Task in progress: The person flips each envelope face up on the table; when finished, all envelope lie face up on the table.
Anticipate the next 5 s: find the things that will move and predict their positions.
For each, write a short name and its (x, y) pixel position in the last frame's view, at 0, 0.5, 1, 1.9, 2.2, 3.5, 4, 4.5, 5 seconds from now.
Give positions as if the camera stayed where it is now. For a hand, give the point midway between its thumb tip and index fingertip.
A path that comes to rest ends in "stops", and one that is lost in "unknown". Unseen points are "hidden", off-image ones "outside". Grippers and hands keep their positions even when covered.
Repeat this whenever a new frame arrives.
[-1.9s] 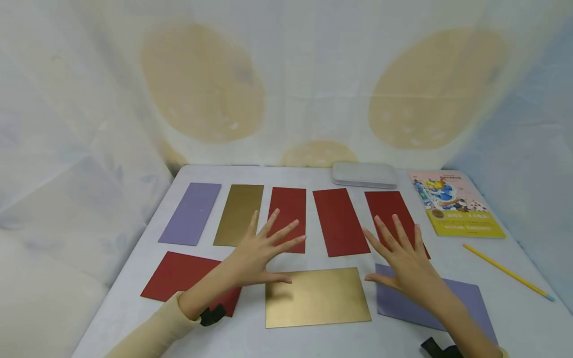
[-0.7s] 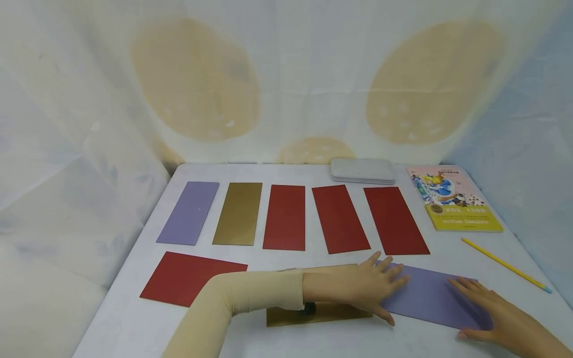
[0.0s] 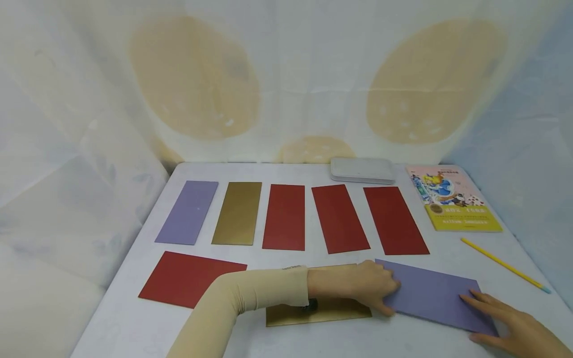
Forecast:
purple envelope: (433, 295) (452, 290) (452, 292) (435, 299) stops
left hand: (393, 301) (404, 284) (408, 274) (391, 273) (392, 276) (316, 296) (282, 306) stops
right hand: (464, 317) (491, 305) unknown

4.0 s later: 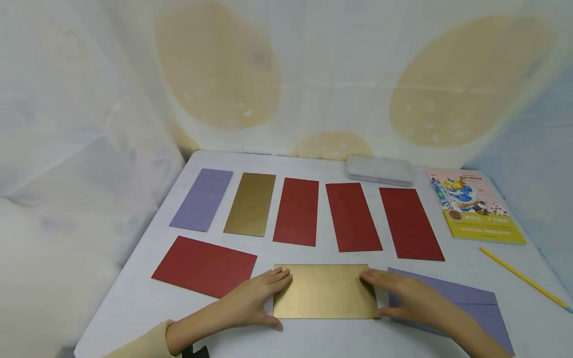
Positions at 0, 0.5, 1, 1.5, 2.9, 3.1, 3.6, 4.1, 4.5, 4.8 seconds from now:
gold envelope: (324, 290) (324, 291) (324, 293) (325, 290) (322, 265) (322, 267) (321, 277) (322, 287) stops
left hand: (290, 301) (287, 298) (287, 297) (287, 294) (279, 255) (280, 253) (280, 261) (281, 268) (281, 271) (280, 291)
right hand: (368, 296) (365, 300) (367, 303) (368, 304) (367, 257) (363, 257) (361, 266) (360, 277) (360, 281) (362, 288)

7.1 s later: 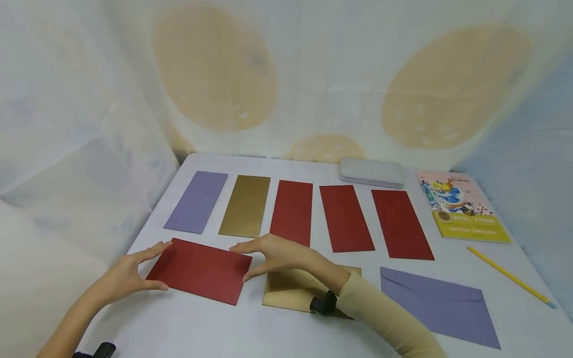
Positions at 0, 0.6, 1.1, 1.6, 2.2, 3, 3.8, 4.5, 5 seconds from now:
red envelope: (199, 271) (198, 270) (198, 272) (196, 275) (196, 274) (193, 269) (205, 259) (207, 247) (204, 259)
left hand: (172, 263) (169, 268) (169, 268) (167, 273) (165, 272) (154, 264) (162, 248) (167, 237) (163, 247)
right hand: (240, 264) (231, 273) (232, 275) (229, 278) (230, 276) (229, 272) (232, 252) (241, 249) (242, 248)

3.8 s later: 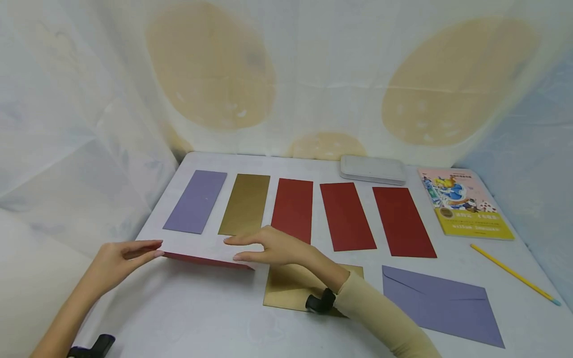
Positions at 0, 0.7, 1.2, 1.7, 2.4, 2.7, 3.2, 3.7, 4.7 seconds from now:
red envelope: (204, 261) (206, 248) (203, 260) (203, 271) stops
left hand: (161, 249) (166, 238) (162, 248) (168, 253) (173, 271) (179, 280) (178, 279) (157, 260) (168, 215)
right hand: (232, 254) (241, 250) (242, 248) (244, 258) (252, 261) (254, 269) (254, 274) (261, 256) (225, 209)

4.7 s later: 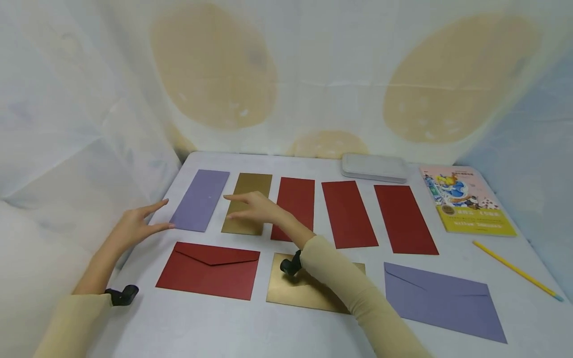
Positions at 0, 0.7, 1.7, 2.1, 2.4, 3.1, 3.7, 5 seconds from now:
purple envelope: (200, 200) (200, 200) (199, 199) (199, 193) (198, 193) (197, 191) (207, 187) (203, 191)
left hand: (172, 214) (184, 218) (188, 218) (187, 218) (188, 218) (189, 218) (196, 216) (195, 211)
right hand: (227, 207) (214, 214) (219, 207) (220, 200) (219, 196) (219, 194) (221, 191) (207, 190)

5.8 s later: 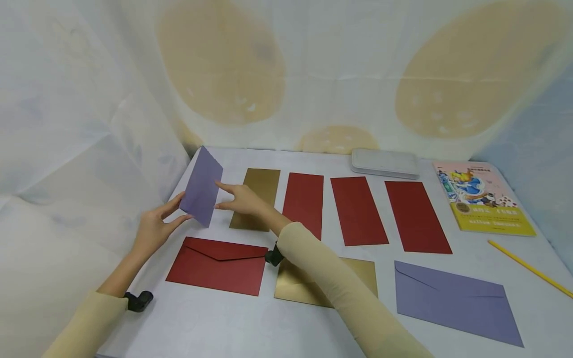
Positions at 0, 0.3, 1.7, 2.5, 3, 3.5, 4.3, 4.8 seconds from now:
left hand: (188, 207) (181, 205) (194, 212) (194, 213) (200, 212) (224, 216) (249, 219) (248, 218)
right hand: (216, 193) (217, 201) (218, 224) (218, 224) (225, 216) (246, 196) (278, 177) (278, 174)

